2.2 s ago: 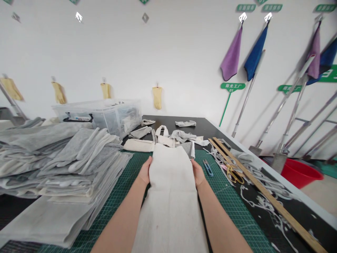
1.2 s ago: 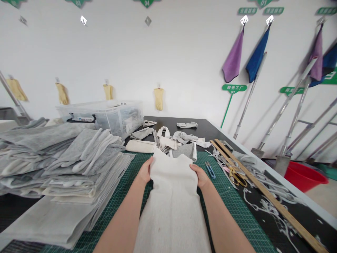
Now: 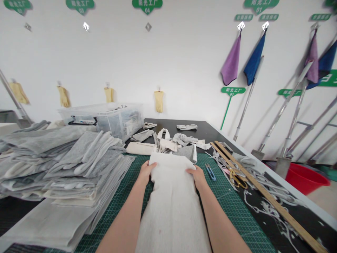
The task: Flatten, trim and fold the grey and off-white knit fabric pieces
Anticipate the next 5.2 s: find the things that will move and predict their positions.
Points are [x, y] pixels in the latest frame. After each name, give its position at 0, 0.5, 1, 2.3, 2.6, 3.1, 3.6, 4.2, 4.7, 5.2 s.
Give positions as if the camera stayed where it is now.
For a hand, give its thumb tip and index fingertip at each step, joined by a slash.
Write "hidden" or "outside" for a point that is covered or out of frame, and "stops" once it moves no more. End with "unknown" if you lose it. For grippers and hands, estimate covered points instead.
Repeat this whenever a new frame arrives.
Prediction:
left hand: [157, 163]/[155, 162] [157, 163]/[155, 162] [157, 164]/[155, 162] [152, 162]/[151, 160] [153, 162]/[151, 161] [154, 161]/[156, 158] [157, 162]/[159, 158] [156, 162]/[157, 158] [158, 159]/[159, 154] [156, 157]/[155, 153]
right hand: [187, 171]/[189, 167] [188, 170]/[189, 167] [187, 170]/[189, 168] [191, 167]/[193, 164] [191, 166]/[193, 164] [192, 162]/[187, 164] [189, 164]/[180, 169] [193, 161]/[187, 160] [199, 163]/[195, 158] [204, 159]/[206, 157]

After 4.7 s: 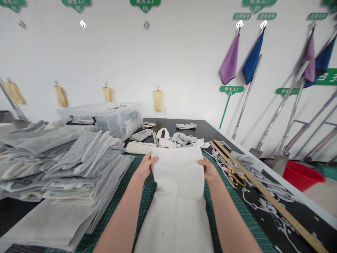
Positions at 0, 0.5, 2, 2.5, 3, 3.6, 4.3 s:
grey and off-white knit fabric piece: [177, 198] [176, 199] [174, 209] [173, 224] stops
left hand: [158, 158]/[159, 153] [156, 156]/[155, 152] [161, 187]/[150, 191] [159, 190]/[161, 192] [151, 187]/[155, 190] [150, 191]/[150, 187] [142, 191]/[141, 180]
right hand: [198, 162]/[194, 157] [203, 157]/[205, 155] [193, 176]/[199, 184] unknown

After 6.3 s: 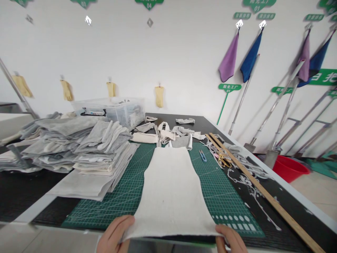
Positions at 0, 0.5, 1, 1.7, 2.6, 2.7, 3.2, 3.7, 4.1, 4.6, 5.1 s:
grey and off-white knit fabric piece: [172, 191] [172, 197] [171, 205] [165, 186] [173, 186] [174, 187] [176, 189] [174, 195] [180, 201] [180, 196] [179, 193]

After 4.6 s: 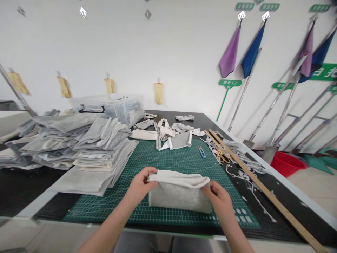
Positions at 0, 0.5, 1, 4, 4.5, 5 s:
grey and off-white knit fabric piece: [179, 190] [178, 188] [166, 198] [97, 130] [95, 129] [95, 129]
left hand: [155, 182]/[156, 172] [162, 171]/[162, 166] [160, 165]/[157, 162] [81, 138]/[91, 134] [71, 129]/[74, 137] [112, 167]/[118, 170]
right hand: [203, 186]/[206, 192] [195, 179]/[193, 168] [178, 190]/[181, 189] unknown

